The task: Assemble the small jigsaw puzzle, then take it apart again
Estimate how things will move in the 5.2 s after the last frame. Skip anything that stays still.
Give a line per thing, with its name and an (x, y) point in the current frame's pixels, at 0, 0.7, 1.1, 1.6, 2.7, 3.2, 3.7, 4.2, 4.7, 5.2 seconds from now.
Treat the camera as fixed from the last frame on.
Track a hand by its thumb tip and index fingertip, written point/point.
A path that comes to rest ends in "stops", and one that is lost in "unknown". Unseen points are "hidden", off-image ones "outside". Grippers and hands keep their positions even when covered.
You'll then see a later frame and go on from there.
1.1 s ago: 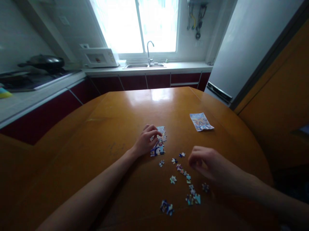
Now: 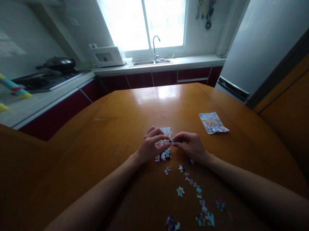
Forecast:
left hand: (170, 144)/(170, 140) (170, 144)/(170, 141) (170, 145)/(169, 140) (164, 139)/(159, 149) (167, 143)/(166, 150) (166, 142)/(169, 146) (168, 144)/(168, 150) (168, 144)/(167, 150) (166, 143)/(167, 149) (168, 145)/(168, 151)
right hand: (172, 145)/(173, 142) (174, 144)/(174, 145) (174, 144)/(173, 145) (174, 145)/(173, 148) (174, 147)/(172, 150) (179, 142)/(174, 145) (177, 144)/(172, 149) stops

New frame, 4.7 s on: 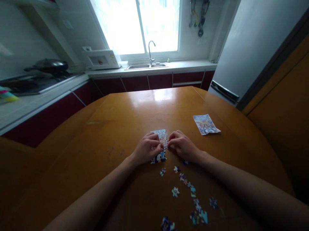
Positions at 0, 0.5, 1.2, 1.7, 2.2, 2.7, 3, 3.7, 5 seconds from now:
dark blue patterned jigsaw piece: (171, 227) (171, 227) (171, 227) (171, 227) (171, 227) (171, 227) (171, 227) (171, 227) (171, 151)
left hand: (162, 145)/(162, 151) (163, 147)/(163, 153) (162, 146)/(164, 151) (162, 146)/(162, 153) (159, 139)/(160, 147) (157, 137)/(158, 144) (158, 138)/(159, 144) (156, 137)/(159, 143) (161, 140)/(163, 141)
right hand: (174, 145)/(168, 149) (173, 145)/(168, 149) (174, 145)/(168, 149) (174, 144)/(168, 148) (178, 136)/(172, 137) (176, 137)/(172, 137) (180, 133)/(176, 130) (180, 150)/(178, 151) (173, 153)/(175, 153)

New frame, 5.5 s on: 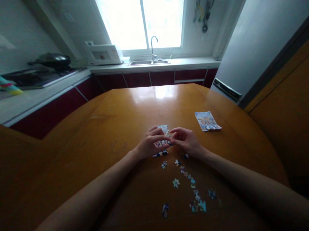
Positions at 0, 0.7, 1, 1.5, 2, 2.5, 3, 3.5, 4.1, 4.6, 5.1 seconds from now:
left hand: (169, 146)/(171, 141) (167, 142)/(166, 140) (165, 142)/(156, 150) (166, 143)/(157, 150) (166, 143)/(160, 150) (167, 143)/(160, 150) (167, 145)/(162, 151) (167, 141)/(163, 148) (166, 140)/(162, 147) (167, 145)/(162, 151) (166, 142)/(159, 150)
right hand: (171, 144)/(170, 134) (173, 143)/(171, 144) (172, 145)/(170, 147) (171, 146)/(169, 149) (171, 146)/(169, 149) (173, 141)/(170, 142) (174, 144)/(170, 148) (178, 138)/(172, 142) (175, 145)/(171, 149) stops

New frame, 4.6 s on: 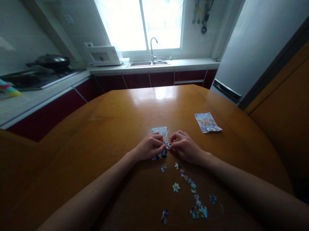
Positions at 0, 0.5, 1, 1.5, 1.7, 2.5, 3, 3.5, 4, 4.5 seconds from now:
left hand: (167, 147)/(162, 154) (166, 145)/(158, 152) (166, 145)/(162, 152) (167, 147)/(162, 153) (167, 147)/(162, 153) (166, 144)/(161, 151) (165, 144)/(165, 149) (165, 141)/(163, 147) stops
right hand: (174, 147)/(170, 152) (175, 147)/(170, 153) (173, 148)/(169, 151) (173, 148)/(169, 151) (174, 146)/(170, 151) (177, 141)/(173, 147) (178, 141)/(173, 145) (182, 136)/(175, 138) (187, 150)/(183, 152) (189, 160)/(186, 161)

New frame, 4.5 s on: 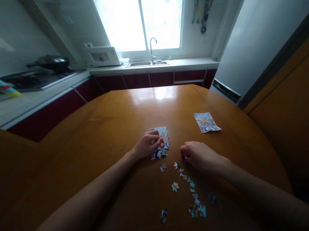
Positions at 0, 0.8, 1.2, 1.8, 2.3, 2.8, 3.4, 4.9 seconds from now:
blue jigsaw piece with white patch: (184, 158) (175, 142) (173, 141) (168, 145) (166, 150) stops
left hand: (164, 139)/(161, 146) (166, 145)/(167, 143) (167, 146)/(167, 143) (167, 147)/(167, 145) (161, 142)/(160, 153) (162, 144)/(156, 154) (164, 145)/(166, 153) (164, 145)/(166, 154)
right hand: (188, 160)/(186, 161) (176, 144)/(172, 142) (173, 140)/(173, 138) (169, 147)/(168, 146) (169, 150)/(168, 154) (169, 151)/(169, 156) (174, 146)/(170, 148) (176, 148)/(170, 152)

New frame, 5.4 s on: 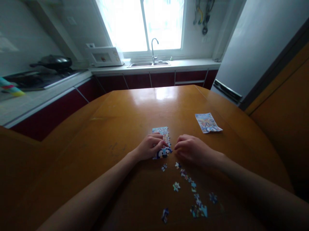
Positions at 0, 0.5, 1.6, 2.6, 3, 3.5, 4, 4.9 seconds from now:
white and navy jigsaw piece: (178, 166) (177, 165) (169, 154) stops
left hand: (165, 142)/(168, 149) (165, 142)/(167, 149) (165, 148)/(163, 157) (166, 148)/(166, 157) (167, 147)/(169, 154) (153, 127)/(159, 128) (154, 134)/(159, 128) (157, 135)/(158, 126)
right hand: (179, 152)/(176, 154) (180, 166)/(178, 168) (173, 156)/(172, 157) (176, 149)/(171, 151) (175, 153)/(171, 159) (181, 137)/(177, 141) stops

